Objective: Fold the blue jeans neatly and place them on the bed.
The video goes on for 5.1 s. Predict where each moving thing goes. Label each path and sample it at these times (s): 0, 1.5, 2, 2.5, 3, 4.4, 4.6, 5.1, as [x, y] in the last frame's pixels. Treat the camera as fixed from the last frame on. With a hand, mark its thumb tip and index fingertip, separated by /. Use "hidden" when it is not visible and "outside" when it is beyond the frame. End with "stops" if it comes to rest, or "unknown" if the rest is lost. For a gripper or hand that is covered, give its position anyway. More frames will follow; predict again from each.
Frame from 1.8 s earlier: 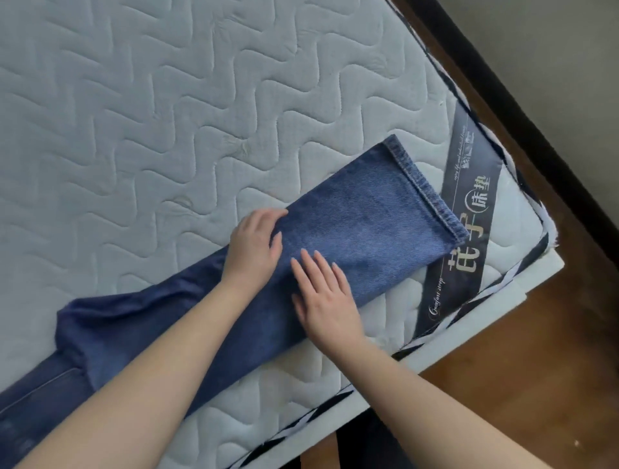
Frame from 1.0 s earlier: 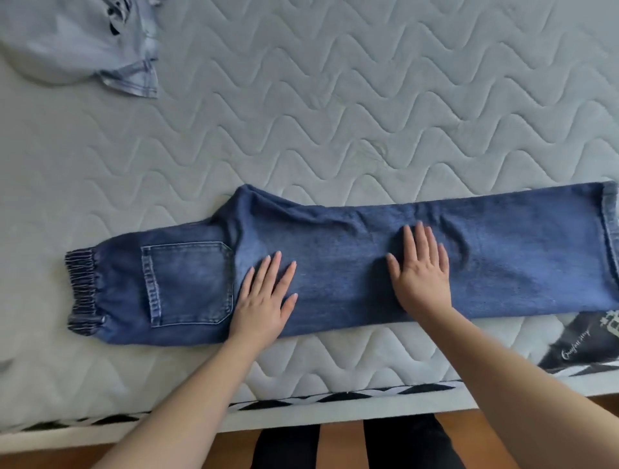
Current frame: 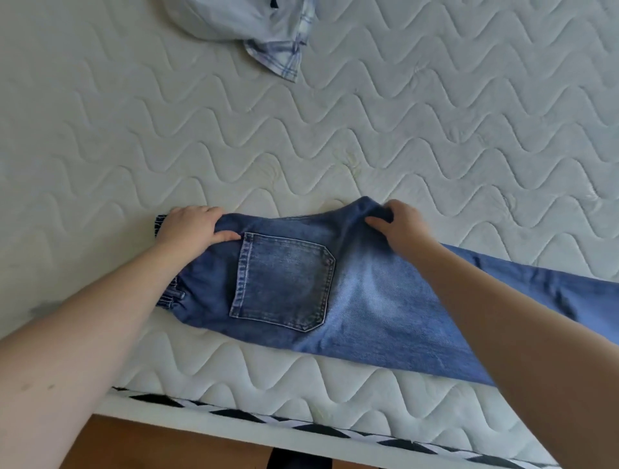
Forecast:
blue jeans: [382, 295] [360, 305] [363, 307] [345, 307] [364, 306] [383, 291] [383, 291] [417, 295]
left hand: [241, 234]/[213, 225] [334, 274]/[348, 248] [334, 266]/[348, 254] [337, 239]/[334, 232] [321, 256]/[300, 215] [514, 327]/[522, 295] [553, 350]/[569, 319] [586, 372]/[599, 322]
right hand: [368, 216]/[379, 220] [391, 291]/[387, 266] [413, 274]/[404, 259] [370, 237]/[366, 218] [402, 265]/[419, 234] [606, 349]/outside outside outside

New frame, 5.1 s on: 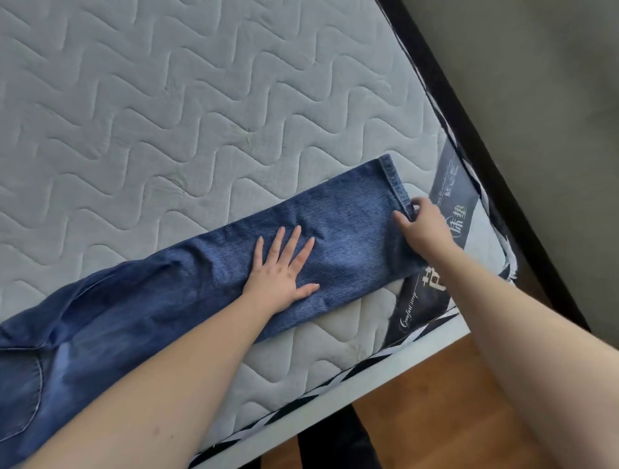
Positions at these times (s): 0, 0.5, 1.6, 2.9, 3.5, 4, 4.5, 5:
blue jeans: [164, 309] [161, 308] [78, 357] [59, 358] [24, 382] [29, 349] [130, 343] [143, 345]
left hand: [318, 281]/[307, 234] [318, 280]/[308, 235] [51, 361]/[48, 331] [85, 379]/[73, 379] [105, 345]/[94, 325] [217, 238]/[209, 224] [214, 229]/[204, 226] [222, 231]/[215, 222]
right hand: [393, 213]/[407, 207] [376, 230]/[381, 223] [91, 322]/[78, 277] [73, 333]/[66, 295] [203, 324]/[200, 288] [254, 317]/[265, 326] [262, 323]/[274, 342] [252, 357]/[268, 327]

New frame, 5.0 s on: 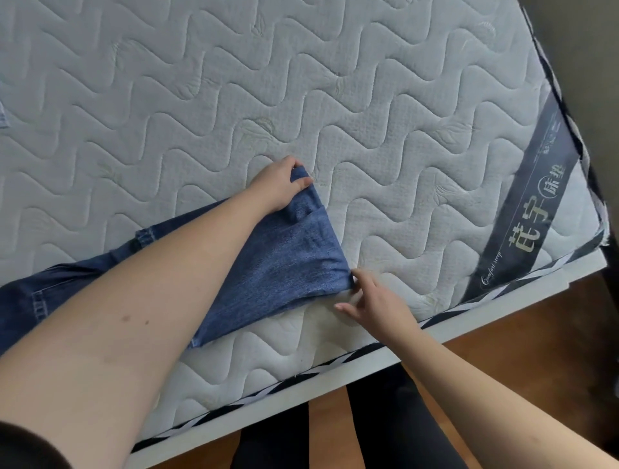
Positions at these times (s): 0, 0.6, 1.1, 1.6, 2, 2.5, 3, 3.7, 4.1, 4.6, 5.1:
blue jeans: [237, 280] [243, 283] [247, 278] [242, 280] [241, 284] [167, 284] [151, 297] [151, 297] [151, 297] [142, 297] outside
left hand: [309, 178]/[299, 170] [295, 156]/[292, 168] [313, 161]/[304, 164] [321, 184]/[299, 174] [319, 188]/[310, 174] [255, 227]/[255, 207] [221, 290]/[203, 259] [125, 323]/[116, 296] [28, 341]/outside outside/[3, 330] outside
right hand: [336, 300]/[347, 276] [370, 312]/[371, 310] [356, 294]/[362, 293] [352, 276]/[352, 266] [335, 258]/[348, 279] [296, 235]/[296, 203] [278, 253]/[303, 196] [165, 291]/[156, 251] [152, 295]/[154, 251] [154, 293]/[156, 250] [148, 295]/[155, 250]

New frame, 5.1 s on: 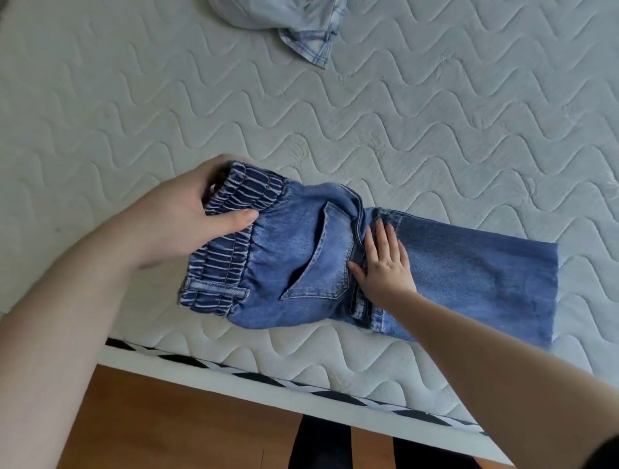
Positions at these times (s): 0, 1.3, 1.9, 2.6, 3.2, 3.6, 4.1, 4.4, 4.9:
blue jeans: [348, 261] [461, 299] [464, 294] [452, 291] stops
left hand: [261, 214]/[263, 175] [517, 262]/[518, 249] [487, 253]/[463, 243] [469, 243]/[453, 237] [446, 307]/[447, 272] [418, 293]/[419, 259] [379, 259]/[363, 264] [381, 258]/[362, 260] [383, 269]/[368, 263]
right hand: [350, 259]/[371, 225] [542, 281]/[536, 275] [555, 288]/[548, 277] [500, 281]/[525, 255] [479, 317]/[493, 286] [506, 324]/[554, 299] [508, 301]/[542, 296] [506, 296]/[541, 280] [509, 297]/[542, 284]

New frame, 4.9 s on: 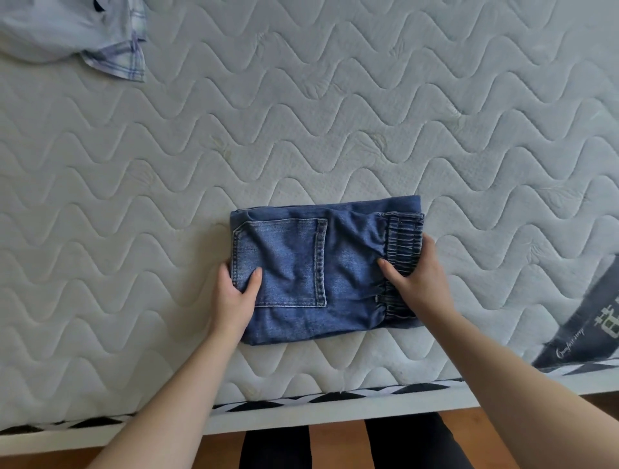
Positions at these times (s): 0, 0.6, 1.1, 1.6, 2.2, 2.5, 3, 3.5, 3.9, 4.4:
blue jeans: [329, 270] [292, 379] hidden hidden hidden hidden hidden hidden hidden hidden
left hand: [259, 271]/[244, 269] [134, 356]/[106, 337] unknown
right hand: [379, 261]/[409, 237] [416, 363]/[478, 319] unknown

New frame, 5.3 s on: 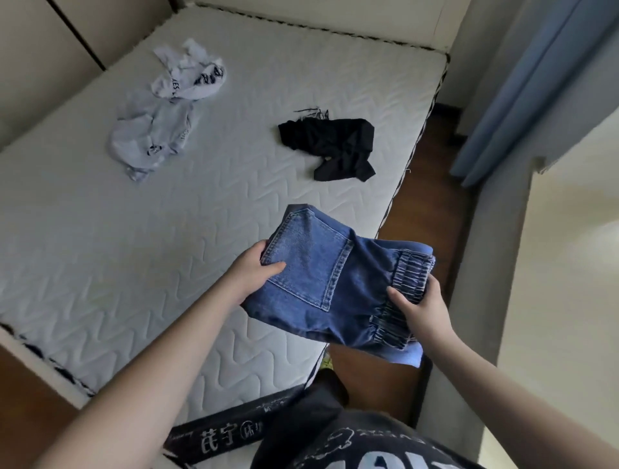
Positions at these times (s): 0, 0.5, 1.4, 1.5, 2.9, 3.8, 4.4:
blue jeans: [339, 285] [307, 231] [295, 236] [296, 237] [288, 241] stops
left hand: [283, 265]/[281, 250] [272, 233]/[273, 223] [274, 231]/[259, 229] [276, 223]/[265, 224] [313, 294]/[303, 279] [291, 291]/[289, 269] [368, 230]/[352, 215]
right hand: [389, 288]/[414, 271] [350, 264]/[362, 263] [326, 256]/[344, 261] [328, 255]/[344, 262] [329, 276]/[333, 260] [347, 263]/[349, 245] [413, 232]/[420, 218]

